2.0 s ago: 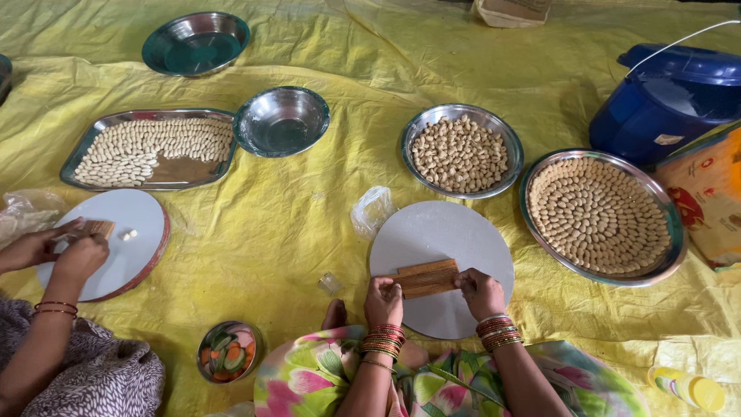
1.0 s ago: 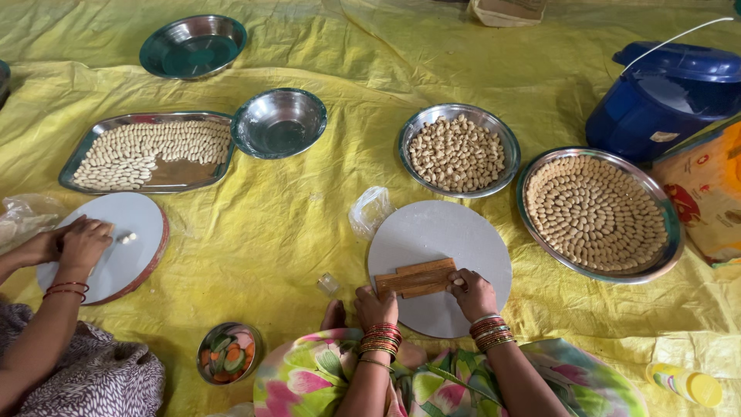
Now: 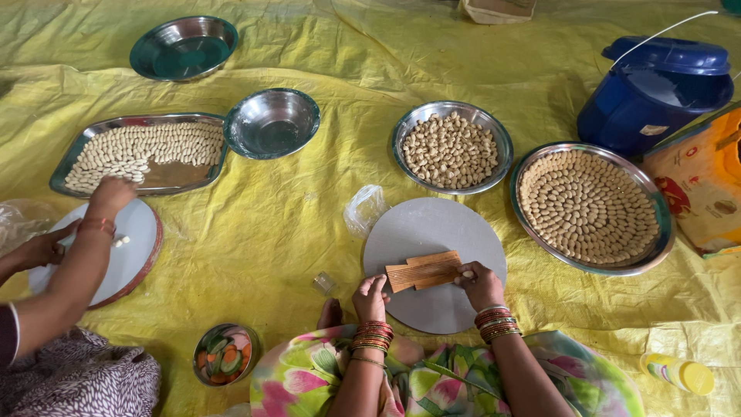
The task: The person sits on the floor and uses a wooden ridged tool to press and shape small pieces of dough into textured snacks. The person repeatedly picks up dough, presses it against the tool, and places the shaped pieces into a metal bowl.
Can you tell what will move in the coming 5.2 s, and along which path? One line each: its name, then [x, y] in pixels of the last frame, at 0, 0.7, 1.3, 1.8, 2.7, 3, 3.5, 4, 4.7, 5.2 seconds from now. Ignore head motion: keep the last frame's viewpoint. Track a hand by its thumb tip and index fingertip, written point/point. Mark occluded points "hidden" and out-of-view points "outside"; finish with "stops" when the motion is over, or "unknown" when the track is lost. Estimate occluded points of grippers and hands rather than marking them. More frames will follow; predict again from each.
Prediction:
small pale dough piece: [468, 275] [469, 280] [450, 273] hidden hidden hidden [416, 289] hidden hidden hidden
left hand: [382, 275]/[384, 277] [375, 272]/[380, 274] [389, 274]/[392, 284] [394, 289]/[377, 280] [405, 285]/[415, 292] [408, 285]/[415, 297] [415, 290]/[415, 297] [410, 289]/[407, 286] [398, 279]/[405, 272] [382, 281]/[371, 273]
right hand: [457, 281]/[462, 271] [457, 280]/[454, 277] [451, 268]/[450, 274] [434, 284]/[436, 279] [417, 298]/[414, 282] [418, 296]/[413, 282] [423, 296]/[426, 289] [444, 269]/[448, 259] [453, 265]/[455, 263] [456, 266]/[451, 266]

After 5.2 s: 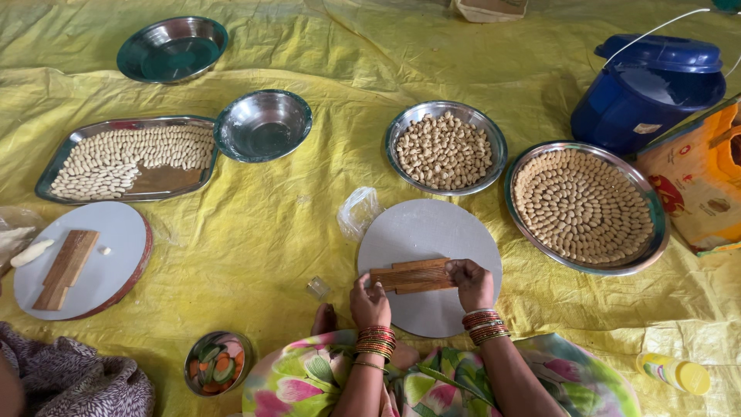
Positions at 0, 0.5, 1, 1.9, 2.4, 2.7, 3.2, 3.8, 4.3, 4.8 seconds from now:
ridged wooden board: [413, 276] [413, 277] [415, 279] [417, 290] [419, 290] [420, 289] stops
left hand: [378, 283]/[367, 276] [383, 290]/[368, 280] [381, 281]/[373, 282] [388, 282]/[386, 293] stops
right hand: [452, 266]/[448, 267] [447, 268]/[447, 265] [452, 273]/[448, 269] [452, 273]/[447, 272] [439, 276]/[442, 273] [436, 281]/[435, 276] [423, 292]/[424, 284] [425, 288]/[424, 279] [423, 286]/[425, 279] [430, 285]/[431, 278]

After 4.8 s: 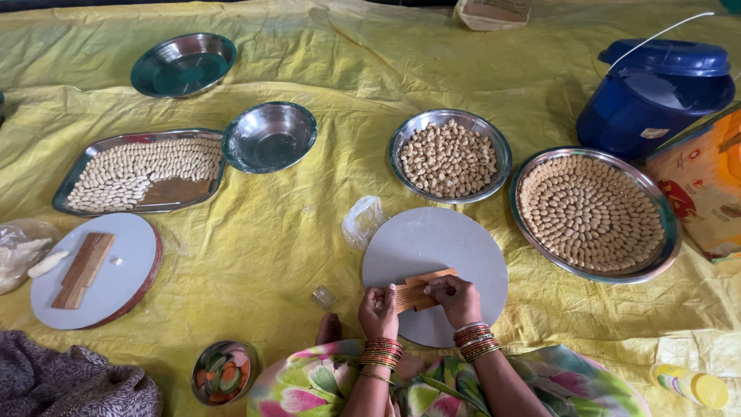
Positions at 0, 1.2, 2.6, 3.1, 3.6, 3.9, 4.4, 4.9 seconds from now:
small pale dough piece: [427, 290] [441, 284] hidden hidden hidden [409, 294] [414, 292] [426, 282]
left hand: [392, 286]/[389, 297] [385, 290]/[382, 295] [398, 291]/[396, 276] [405, 291]/[411, 289] [406, 292]/[410, 288] [407, 292]/[412, 291] stops
right hand: [430, 291]/[432, 284] [446, 284]/[447, 280] [412, 312]/[404, 292] [413, 302]/[410, 288] [410, 305]/[408, 289] [408, 304]/[415, 293] [414, 300]/[418, 289] [419, 292]/[425, 287]

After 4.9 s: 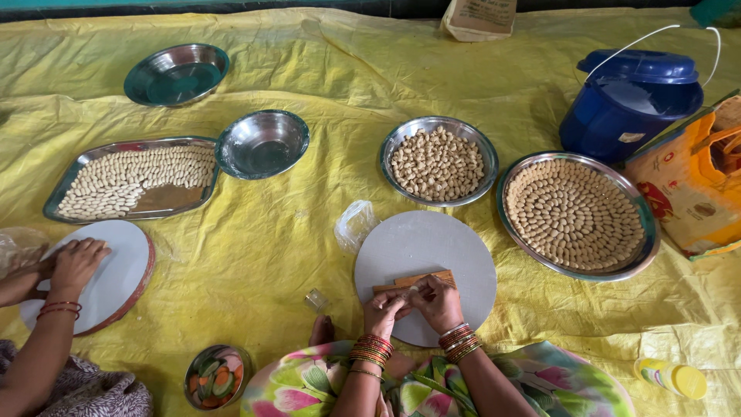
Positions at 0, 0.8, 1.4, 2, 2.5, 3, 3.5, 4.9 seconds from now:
small pale dough piece: [418, 284] [435, 270] [420, 281] [426, 280] [430, 279] [445, 272] [434, 275] hidden
left hand: [402, 297]/[405, 295] [385, 303]/[392, 288] [389, 294]/[385, 315] [378, 295]/[373, 295] [382, 302]/[368, 295] [375, 289]/[366, 287] [384, 288]/[378, 299] [376, 288]/[373, 300]
right hand: [412, 293]/[418, 288] [436, 272]/[437, 270] [418, 282]/[419, 290] [433, 281]/[436, 276] [435, 279]/[434, 277] [445, 270]/[438, 277] [435, 275]/[436, 275] [400, 289]/[402, 282]

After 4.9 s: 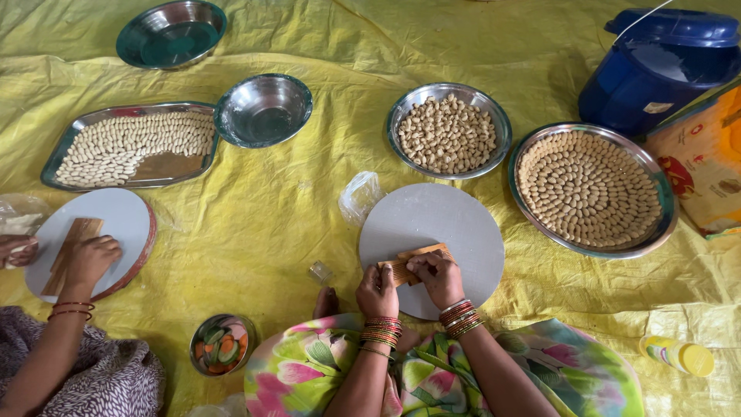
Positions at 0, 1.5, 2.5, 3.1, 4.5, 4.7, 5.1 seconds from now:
small pale dough piece: hidden [434, 259] hidden hidden hidden hidden [448, 246]
left hand: [387, 265]/[385, 277] [386, 266]/[385, 273] [380, 268]/[377, 265] [397, 268]/[397, 256] [410, 271]/[414, 265] [411, 272]/[413, 267] [408, 269]/[403, 268]
right hand: [412, 266]/[414, 259] [439, 259]/[438, 253] [435, 261]/[426, 254] [409, 286]/[404, 265] [423, 269]/[422, 258] [431, 258]/[432, 252] [455, 248]/[452, 243]

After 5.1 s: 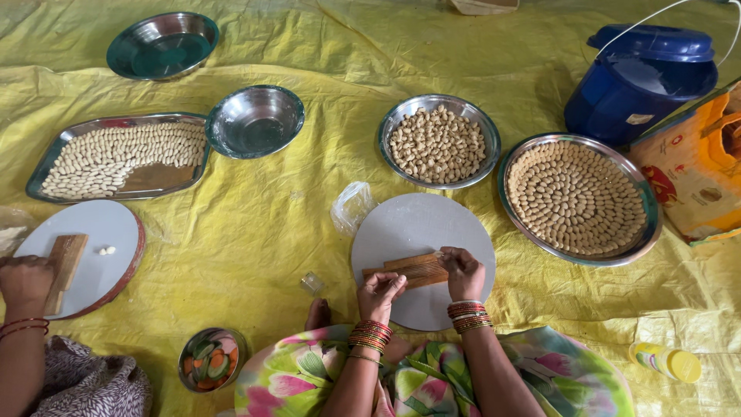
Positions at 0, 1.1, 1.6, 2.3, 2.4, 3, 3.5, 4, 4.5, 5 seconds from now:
small pale dough piece: [440, 254] [428, 258] [427, 257] [425, 256] [424, 259] [426, 256] hidden hidden hidden [426, 257]
left hand: [400, 277]/[396, 276] [402, 280]/[401, 279] [398, 276]/[405, 265] [388, 271]/[405, 273] [390, 274]/[402, 267] [397, 274]/[407, 283] [393, 288]/[389, 259] [390, 273]/[393, 269] stops
right hand: [448, 256]/[444, 251] [428, 258]/[433, 263] [434, 259]/[429, 250] [425, 259]/[426, 262] [425, 260]/[426, 259] [426, 258]/[425, 262] [426, 262]/[425, 258] [435, 256]/[432, 256] [436, 258]/[430, 254] [428, 258]/[431, 260]

